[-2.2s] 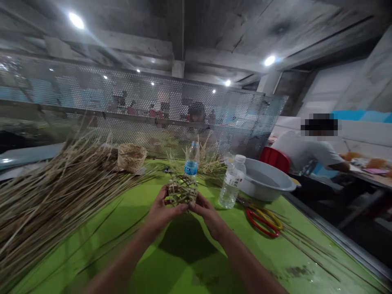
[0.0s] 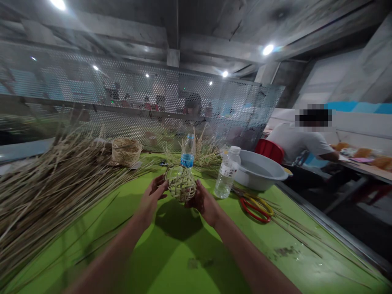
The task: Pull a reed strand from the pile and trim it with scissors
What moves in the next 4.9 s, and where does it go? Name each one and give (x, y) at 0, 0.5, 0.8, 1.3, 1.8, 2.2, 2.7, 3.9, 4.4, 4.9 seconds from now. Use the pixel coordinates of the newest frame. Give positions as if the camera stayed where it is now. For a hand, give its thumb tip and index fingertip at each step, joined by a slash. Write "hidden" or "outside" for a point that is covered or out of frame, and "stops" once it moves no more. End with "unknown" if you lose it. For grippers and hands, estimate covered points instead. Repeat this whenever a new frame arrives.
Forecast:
small open-weave reed basket: (183, 186) (184, 186) (183, 185) (176, 182) (176, 181) (176, 179) (176, 177) (147, 178) stops
left hand: (167, 182)/(166, 177) (167, 182)/(169, 182) (167, 182)/(167, 186) (162, 179)/(162, 184) (162, 179)/(162, 184) (163, 180)/(163, 183) (168, 184)/(164, 182) (185, 200)/(187, 189) outside unknown
right hand: (196, 179)/(184, 189) (198, 178)/(181, 191) (199, 179)/(182, 195) (194, 182)/(188, 186) (190, 185)/(189, 186) (193, 183)/(190, 186) (191, 184)/(187, 181) unknown

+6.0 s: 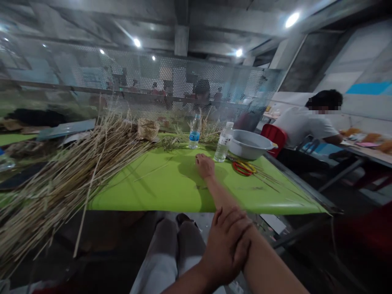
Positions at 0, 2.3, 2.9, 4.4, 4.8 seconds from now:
left hand: (249, 241)/(254, 225) (148, 156)/(149, 154) (152, 158)/(154, 156) (127, 156)/(130, 158) (128, 151)/(129, 152)
right hand: (197, 159)/(196, 159) (197, 160)/(194, 159) (202, 162)/(199, 161) (206, 163)/(204, 161) (206, 163)/(203, 162)

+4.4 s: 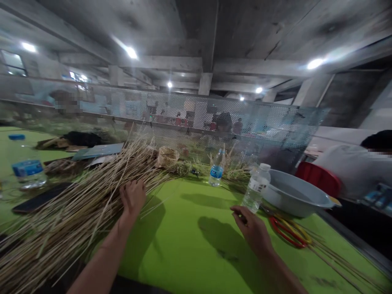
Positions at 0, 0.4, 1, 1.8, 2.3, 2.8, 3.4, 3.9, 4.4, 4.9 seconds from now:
reed strand: hidden (143, 185) (162, 181) (220, 216) (222, 220) (222, 201) (195, 189) (194, 192) (194, 192) (201, 182)
reed strand: hidden hidden hidden hidden (182, 170) (168, 189) stops
red and yellow scissors: (287, 229) (287, 229) (287, 229) (287, 229) (287, 229) (287, 229) (287, 229) (280, 221) (334, 243) (242, 234)
left hand: (144, 186)/(146, 188) (146, 181)/(146, 181) (164, 179)/(164, 182) (202, 190)/(209, 195) (185, 172)/(184, 169) (222, 215)/(218, 220) (199, 194)/(197, 195) (199, 195)/(197, 192) (198, 195)/(197, 191) (207, 187)/(204, 184)
right hand: (234, 213)/(231, 209) (235, 213)/(230, 209) (251, 205)/(251, 201) (216, 190)/(212, 191) (221, 191)/(217, 195) (224, 189)/(219, 192) (264, 207)/(258, 201) (288, 224)/(283, 216) (324, 241)/(316, 226) (227, 232)/(230, 219)

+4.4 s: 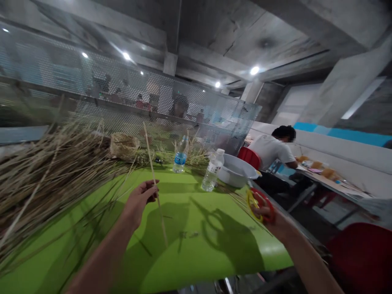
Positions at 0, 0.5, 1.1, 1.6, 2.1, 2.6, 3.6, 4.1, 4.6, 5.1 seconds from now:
reed strand: (155, 185) (163, 173) (147, 165) (142, 165) (144, 165) stops
red and yellow scissors: (258, 204) (201, 216) (191, 214) (202, 230) (199, 231) stops
left hand: (159, 187)/(159, 183) (169, 177)/(166, 174) (161, 177)/(159, 182) (157, 176)/(152, 179) (159, 177)/(155, 183) (160, 179)/(156, 185) (160, 179)/(156, 185) (161, 180)/(157, 186) (162, 181)/(158, 187) (163, 182)/(159, 189)
right hand: (254, 204)/(250, 195) (188, 218)/(191, 205) (185, 215)/(183, 203) (196, 233)/(191, 225) (194, 236)/(189, 229) (193, 235)/(188, 231) unknown

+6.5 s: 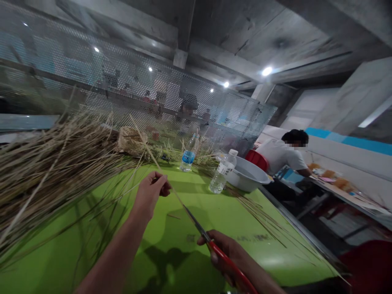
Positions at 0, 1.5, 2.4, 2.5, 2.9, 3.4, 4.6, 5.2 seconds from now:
right hand: (206, 253)/(200, 246) (205, 254)/(198, 245) (214, 253)/(199, 245) (216, 252)/(198, 245) (214, 249)/(197, 245) (207, 248)/(196, 245) (208, 248)/(198, 244) (206, 252)/(196, 243)

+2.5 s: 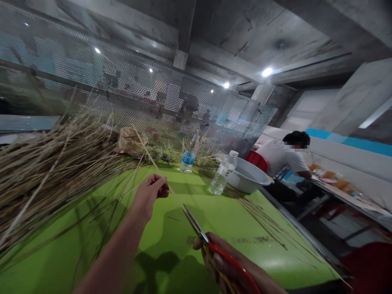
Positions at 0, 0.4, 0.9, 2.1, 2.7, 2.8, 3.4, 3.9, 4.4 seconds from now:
red and yellow scissors: (214, 247) (214, 247) (213, 247) (214, 245) (213, 246) (213, 245) (212, 243) (211, 241) (208, 240)
left hand: (170, 177)/(165, 184) (172, 179)/(167, 186) (172, 180)/(167, 186) (175, 181)/(171, 187) stops
right hand: (216, 255)/(199, 248) (214, 252)/(197, 247) (208, 251)/(197, 247) (208, 251)/(198, 247) (207, 255)/(196, 246) (206, 254)/(196, 246) (206, 252)/(198, 246) (206, 247)/(195, 242) (204, 272)/(193, 242)

